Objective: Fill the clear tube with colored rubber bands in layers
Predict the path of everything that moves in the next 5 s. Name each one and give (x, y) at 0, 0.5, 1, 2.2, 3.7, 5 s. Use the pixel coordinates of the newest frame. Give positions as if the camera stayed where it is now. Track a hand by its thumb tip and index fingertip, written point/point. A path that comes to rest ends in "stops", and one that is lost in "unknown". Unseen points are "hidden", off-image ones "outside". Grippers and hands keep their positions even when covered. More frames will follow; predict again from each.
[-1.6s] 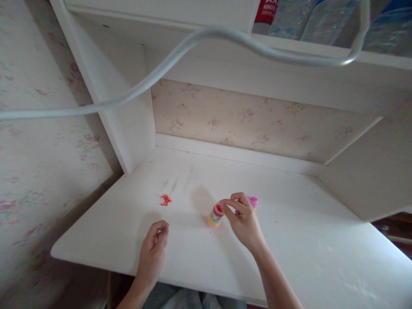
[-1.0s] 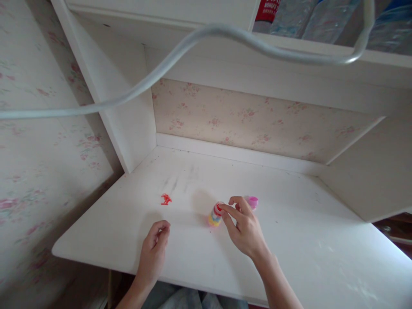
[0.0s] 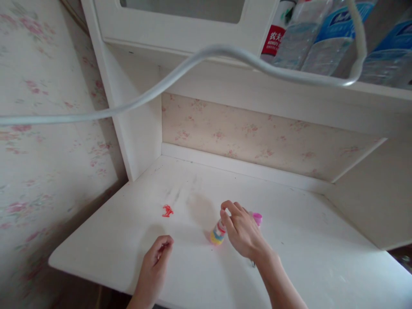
red rubber band: hidden hidden hidden hidden (170, 214) (155, 226)
left hand: (173, 243)/(173, 242) (171, 239)/(172, 237) (162, 215)/(163, 216) (201, 218)/(201, 215) (168, 212)/(170, 211) (152, 226)/(154, 234)
right hand: (223, 211)/(223, 230) (242, 220)/(227, 224) (240, 260)/(230, 276) (242, 262)/(231, 278) (217, 265)/(213, 287) (182, 217)/(177, 220)

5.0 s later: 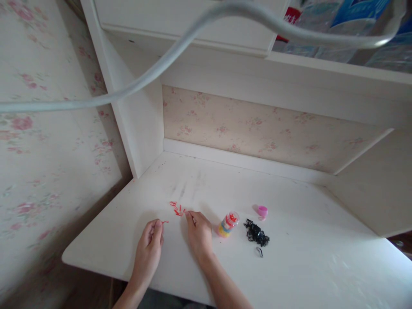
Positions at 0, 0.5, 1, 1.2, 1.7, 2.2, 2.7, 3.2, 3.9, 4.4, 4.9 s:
red rubber band: (165, 222) (176, 225) (175, 225) (175, 224) (181, 224) (238, 216) hidden hidden hidden hidden hidden
red rubber band: (183, 212) (185, 213) (238, 221) (237, 213) hidden hidden hidden hidden hidden hidden hidden
red rubber band: hidden hidden hidden hidden hidden hidden hidden hidden hidden (186, 211) (203, 230)
left hand: (162, 223)/(164, 229) (172, 223)/(174, 227) (172, 224)/(172, 228) (174, 226)/(172, 228) (181, 224)/(179, 226) (236, 213)/(236, 213) (228, 215)/(232, 214) (226, 220)/(236, 219) (177, 242)/(176, 241) (178, 242)/(177, 242) (184, 227)/(185, 219)
right hand: (190, 212)/(185, 216) (193, 212)/(187, 223) (242, 226)/(235, 225) (243, 217)/(237, 217) (246, 218)/(240, 218) (250, 244)/(243, 250) (245, 246)/(240, 254) (245, 246)/(239, 255) (190, 225)/(186, 217) (194, 213)/(189, 217) (209, 235)/(201, 235)

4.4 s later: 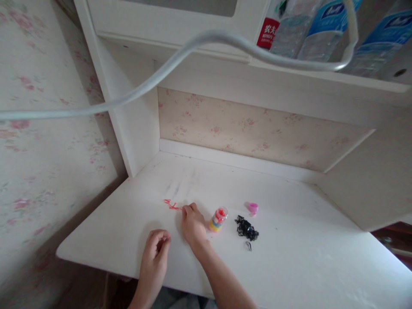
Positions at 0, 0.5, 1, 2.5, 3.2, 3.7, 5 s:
red rubber band: (179, 209) (192, 225) (222, 210) hidden hidden hidden hidden
red rubber band: hidden hidden hidden (169, 203) (202, 207) (228, 208) hidden
red rubber band: hidden hidden hidden hidden hidden (185, 211) (176, 210)
left hand: (169, 237)/(169, 237) (176, 223)/(177, 217) (173, 211)/(172, 209) (170, 207)/(170, 209) (203, 210)/(199, 209) (225, 208)/(228, 209) (170, 213)/(173, 215)
right hand: (186, 211)/(182, 214) (197, 228)/(190, 229) (227, 213)/(221, 214) (232, 210)/(228, 214) (222, 246)/(216, 252) (225, 245)/(219, 252) (182, 223)/(181, 211)

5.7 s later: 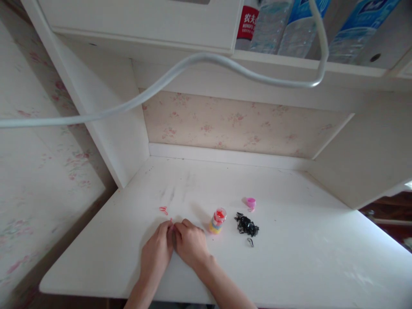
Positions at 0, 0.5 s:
left hand: (170, 230)/(171, 224) (173, 232)/(176, 230)
right hand: (177, 230)/(175, 233) (185, 238)/(178, 244)

